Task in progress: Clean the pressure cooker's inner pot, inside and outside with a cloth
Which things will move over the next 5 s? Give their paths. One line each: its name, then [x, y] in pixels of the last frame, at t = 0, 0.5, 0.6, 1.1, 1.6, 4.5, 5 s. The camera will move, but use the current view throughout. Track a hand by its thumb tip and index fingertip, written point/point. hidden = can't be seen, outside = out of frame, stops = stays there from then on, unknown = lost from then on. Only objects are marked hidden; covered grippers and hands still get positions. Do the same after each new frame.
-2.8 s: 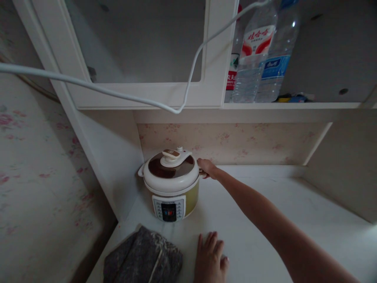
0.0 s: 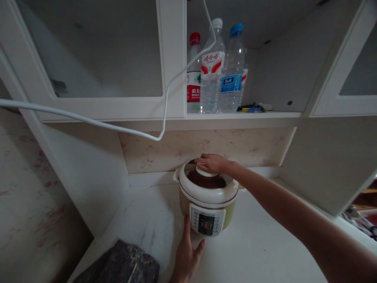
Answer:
gold and white pressure cooker body: [207, 211] [207, 211] [207, 211] [207, 209] [207, 207] [221, 206] [221, 206]
white and brown pressure cooker lid: [208, 179] [208, 180] [208, 176] [226, 165] hidden [291, 220] [291, 220]
black and copper inner pot: hidden hidden hidden [207, 181] [207, 181] [221, 168] [180, 170]
left hand: [201, 239]/[185, 216] [200, 239]/[186, 217] [200, 240]/[186, 216] [198, 239]/[187, 218] [201, 238]/[190, 217] [207, 166]/[204, 172] [153, 196]/[144, 205]
right hand: [198, 166]/[195, 162] [196, 163]/[198, 160] [196, 161]/[197, 158] [222, 144]/[222, 142] unknown

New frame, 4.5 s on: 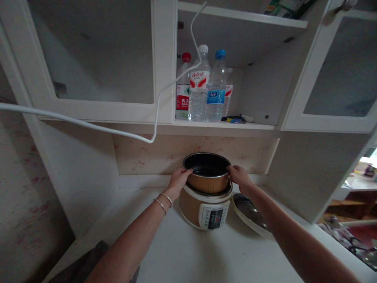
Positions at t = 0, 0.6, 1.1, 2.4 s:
black and copper inner pot: [207, 172] [163, 170] [141, 219] [155, 217]
left hand: [192, 169]/[190, 175] [135, 192]/[127, 200] [111, 246]/[105, 254] [134, 222]/[130, 229]
right hand: [227, 166]/[226, 172] [197, 167]/[203, 178] [169, 207]/[176, 217] unknown

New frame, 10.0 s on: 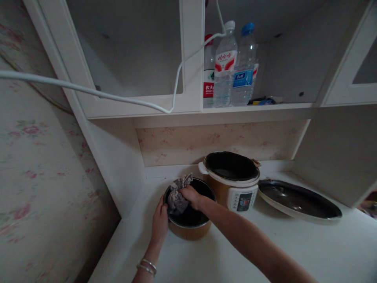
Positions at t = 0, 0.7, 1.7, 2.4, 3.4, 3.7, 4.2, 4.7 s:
black and copper inner pot: [190, 208] [190, 207] [181, 198] [184, 195] stops
gray patterned cloth: [178, 197] [251, 221] [207, 223] stops
left hand: [164, 205]/[165, 195] [165, 211]/[169, 204] [181, 214]/[184, 208] [187, 222]/[190, 213] [172, 210]/[173, 200] [174, 210]/[173, 204] [170, 210]/[171, 200] [177, 218]/[178, 210]
right hand: [175, 192]/[175, 190] [249, 220]/[245, 217] [202, 225]/[201, 214] [202, 226]/[201, 216] [204, 224]/[201, 219] stops

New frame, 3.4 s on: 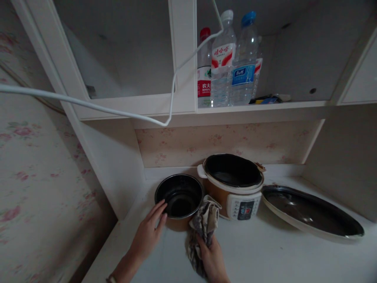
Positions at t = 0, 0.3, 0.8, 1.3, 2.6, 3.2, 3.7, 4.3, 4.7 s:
left hand: [165, 216]/[167, 205] [168, 216]/[168, 209] [163, 216]/[165, 205] [170, 225]/[172, 217] [165, 215]/[166, 210] [159, 210]/[163, 204] [173, 229]/[180, 220] [173, 228]/[177, 218] [160, 205]/[162, 197]

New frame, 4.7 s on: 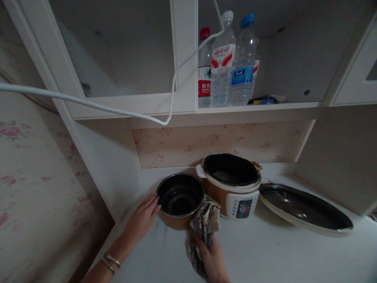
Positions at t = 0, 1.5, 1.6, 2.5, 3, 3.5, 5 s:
gray patterned cloth: [204, 232] [204, 232] [204, 232] [164, 246] [185, 242] [214, 236] [218, 163]
left hand: [160, 207]/[160, 198] [171, 231]/[177, 223] [166, 222]/[170, 213] [162, 215]/[169, 213] unknown
right hand: [199, 236]/[197, 233] [198, 235]/[198, 230] [198, 235]/[198, 231] [152, 269]/[153, 246] unknown

